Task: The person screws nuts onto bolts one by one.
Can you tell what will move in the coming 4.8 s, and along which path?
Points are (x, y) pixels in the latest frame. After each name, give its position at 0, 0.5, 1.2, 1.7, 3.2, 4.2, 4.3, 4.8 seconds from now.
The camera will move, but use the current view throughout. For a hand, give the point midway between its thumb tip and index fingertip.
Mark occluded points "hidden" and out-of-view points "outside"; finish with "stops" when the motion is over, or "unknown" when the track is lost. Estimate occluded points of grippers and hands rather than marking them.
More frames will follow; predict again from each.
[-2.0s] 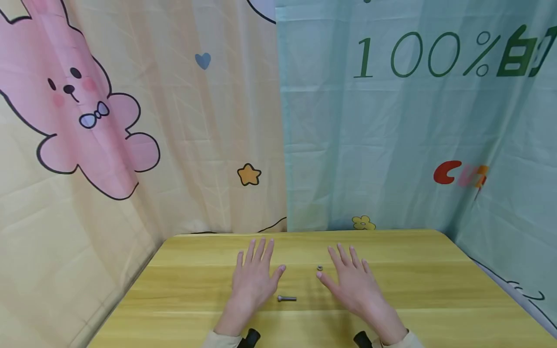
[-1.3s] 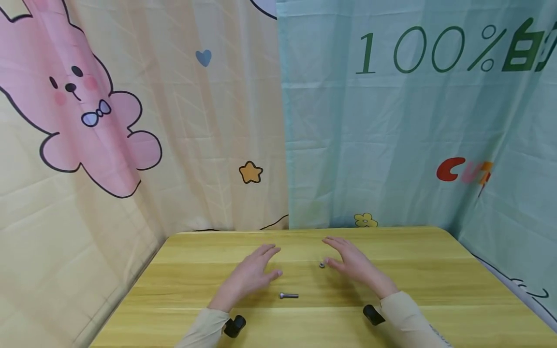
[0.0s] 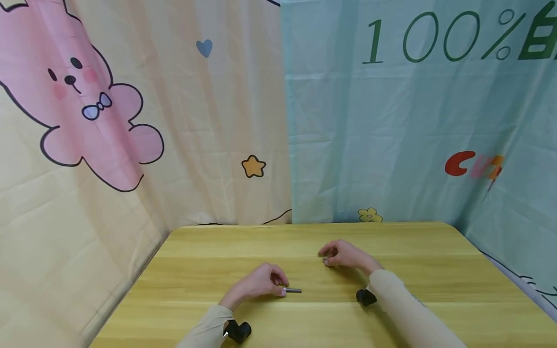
silver metal bolt: (292, 290) (293, 290) (292, 289) (292, 284) (292, 264) (291, 257) (290, 255) (293, 248)
small silver hex nut: (326, 260) (325, 259) (325, 258) (324, 258) (321, 249) (327, 248) stops
left hand: (285, 293) (284, 293) (286, 291) (285, 288) (285, 268) (283, 260) (284, 259) (286, 252)
right hand: (320, 261) (321, 262) (321, 262) (321, 262) (318, 251) (323, 250) stops

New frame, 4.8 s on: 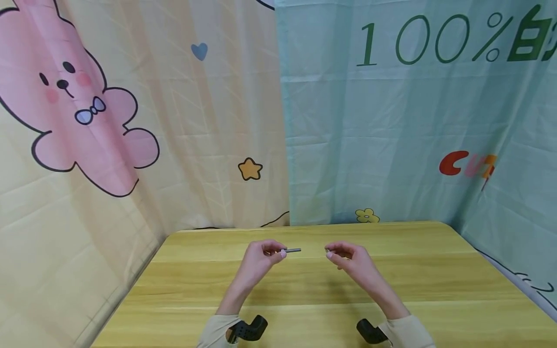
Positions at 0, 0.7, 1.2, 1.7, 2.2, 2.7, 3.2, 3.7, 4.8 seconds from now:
silver metal bolt: (292, 250) (297, 246) (303, 249) stops
small silver hex nut: (328, 250) (318, 246) (314, 249) stops
left hand: (285, 254) (291, 248) (296, 251) stops
right hand: (325, 252) (314, 249) (311, 251) (310, 255) (311, 254) (313, 246) (317, 252) (312, 253) (312, 253)

